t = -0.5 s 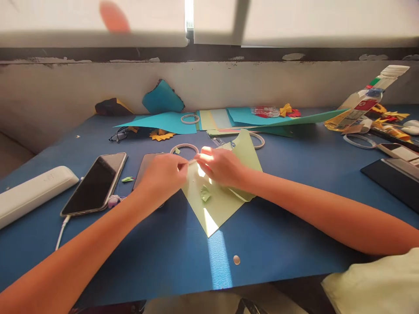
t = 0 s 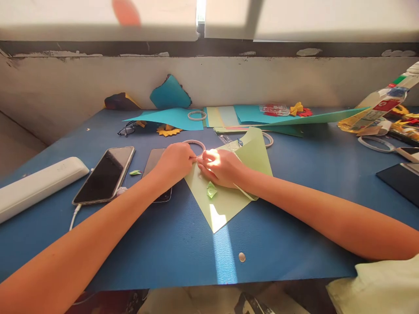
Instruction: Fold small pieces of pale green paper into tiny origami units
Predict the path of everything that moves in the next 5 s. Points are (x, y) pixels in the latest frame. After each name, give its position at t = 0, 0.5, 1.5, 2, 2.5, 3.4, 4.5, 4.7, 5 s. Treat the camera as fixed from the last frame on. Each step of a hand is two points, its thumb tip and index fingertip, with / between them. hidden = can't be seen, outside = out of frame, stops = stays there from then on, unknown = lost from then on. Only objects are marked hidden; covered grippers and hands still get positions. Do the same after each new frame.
right hand: (200, 167)/(204, 169) (200, 158)/(199, 160) (222, 176)/(213, 180) (223, 178)/(217, 185) (224, 179)/(220, 186) (230, 172)/(223, 181) stops

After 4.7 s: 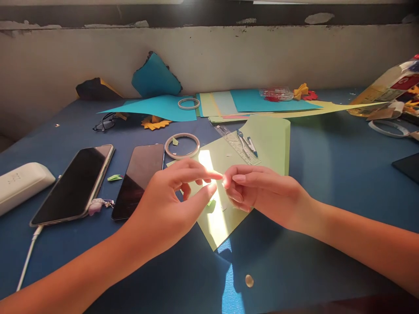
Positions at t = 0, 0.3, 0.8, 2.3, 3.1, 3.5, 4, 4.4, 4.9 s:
pale green origami cluster: (211, 204) (211, 204) (211, 204) (211, 204) (212, 201) (223, 191) (219, 186) stops
left hand: (215, 186)/(223, 183) (216, 187)/(220, 190) (210, 182)/(210, 186) (200, 191)/(202, 194) (210, 190)/(210, 200) (236, 199)/(238, 188) (231, 192)/(233, 188) (229, 195)/(236, 184) (222, 193)/(227, 179)
right hand: (234, 179)/(229, 191) (233, 178)/(225, 188) (233, 177)/(221, 186) (221, 190)/(212, 165) (222, 191)/(213, 166) (227, 184)/(225, 154) (244, 184)/(227, 183) (240, 183)/(223, 184) (241, 186)/(222, 182)

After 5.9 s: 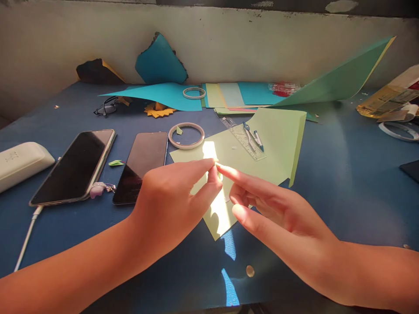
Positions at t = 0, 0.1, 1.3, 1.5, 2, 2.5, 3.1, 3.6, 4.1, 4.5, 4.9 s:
pale green origami cluster: (219, 172) (218, 169) (229, 180) (229, 184) (228, 187) (227, 185) (228, 184) (230, 190) (229, 188) (227, 191) (222, 181)
left hand: (208, 172)/(212, 187) (207, 169)/(211, 179) (221, 198)/(226, 206) (219, 189)/(223, 200) (215, 191)/(220, 200) (218, 188)/(218, 194) (215, 188)/(219, 198) (215, 190)/(217, 199) (214, 187)/(218, 197) (216, 187)/(214, 208) (189, 161)/(176, 182)
right hand: (239, 208)/(213, 175) (238, 204)/(217, 170) (234, 192)/(229, 186) (238, 182)/(228, 181) (235, 184)/(223, 187) (234, 187)/(230, 191) (239, 187)/(228, 186) (237, 180)/(231, 186) (240, 181)/(224, 177) (239, 186)/(238, 195) (233, 179)/(235, 189)

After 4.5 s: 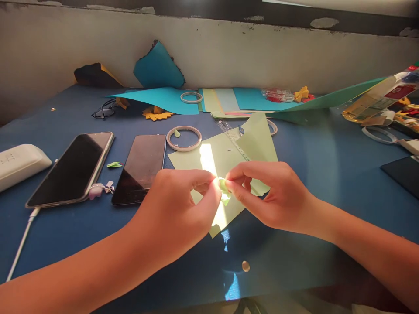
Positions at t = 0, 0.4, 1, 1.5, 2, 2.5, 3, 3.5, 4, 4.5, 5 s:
pale green origami cluster: (223, 189) (219, 181) stops
small folded green paper piece: (177, 133) (177, 133) hidden hidden hidden (253, 174) (255, 172) (250, 163) (262, 169) (263, 167) (252, 168)
left hand: (213, 186)/(211, 207) (187, 162)/(175, 182) (180, 137)/(179, 129) (178, 136)/(176, 128) (243, 164)/(226, 174) (243, 178)/(240, 175) (238, 166)/(236, 178) (238, 168)/(238, 180) (245, 172)/(243, 188) (247, 175)/(234, 194) (233, 180)/(238, 191)
right hand: (234, 185)/(234, 193) (229, 179)/(231, 188) (228, 178)/(223, 181) (230, 172)/(222, 177) (247, 159)/(235, 143) (246, 171)/(245, 173) (242, 170)/(244, 176) (240, 164)/(243, 168) (248, 169)/(246, 174) (246, 166)/(245, 172) (244, 171)/(241, 173)

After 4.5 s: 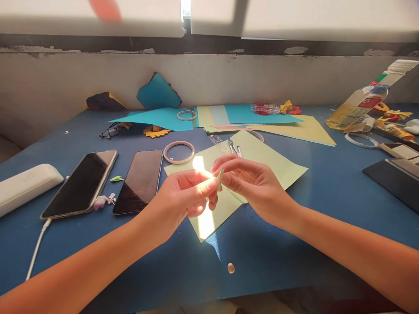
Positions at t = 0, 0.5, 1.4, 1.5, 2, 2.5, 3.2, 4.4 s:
pale green origami cluster: (205, 192) (205, 192) (205, 192) (205, 192) (205, 192) (205, 192) (210, 191) (208, 182)
small folded green paper piece: (220, 177) (216, 178) (210, 177) (210, 178) (209, 181) (215, 177) (209, 180) hidden
left hand: (221, 183)/(213, 200) (213, 189)/(218, 198) (205, 187)/(204, 192) (207, 188)/(205, 192) (208, 190)/(209, 200) (196, 175)/(196, 193) (204, 187)/(205, 190) (200, 185)/(200, 185)
right hand: (220, 177)/(218, 181) (219, 180)/(217, 182) (215, 180)/(211, 176) (216, 179)/(210, 176) (213, 182)/(209, 185) (217, 173)/(215, 174) (214, 178)/(210, 182) (215, 183)/(213, 185)

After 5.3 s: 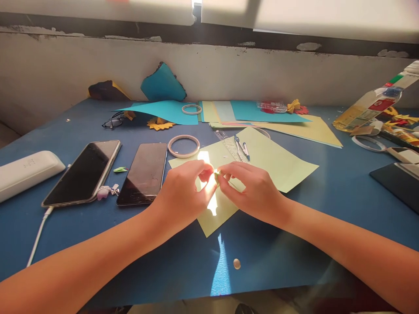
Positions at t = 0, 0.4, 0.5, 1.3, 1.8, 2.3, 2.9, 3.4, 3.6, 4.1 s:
left hand: (211, 179)/(211, 177) (213, 182)/(214, 177) (212, 181)/(214, 178) (212, 178)/(208, 187) (213, 181)/(213, 179) (212, 178)/(217, 174) (216, 179)/(215, 183) (208, 178)/(207, 183) (208, 179)/(202, 188) (210, 172)/(207, 178)
right hand: (223, 177)/(218, 177) (225, 178)/(220, 181) (225, 179)/(221, 182) (219, 179)/(215, 169) (222, 178)/(221, 163) (226, 174)/(223, 161) (224, 178)/(221, 165) (224, 178)/(214, 168) (225, 177)/(214, 174) (219, 183)/(216, 172)

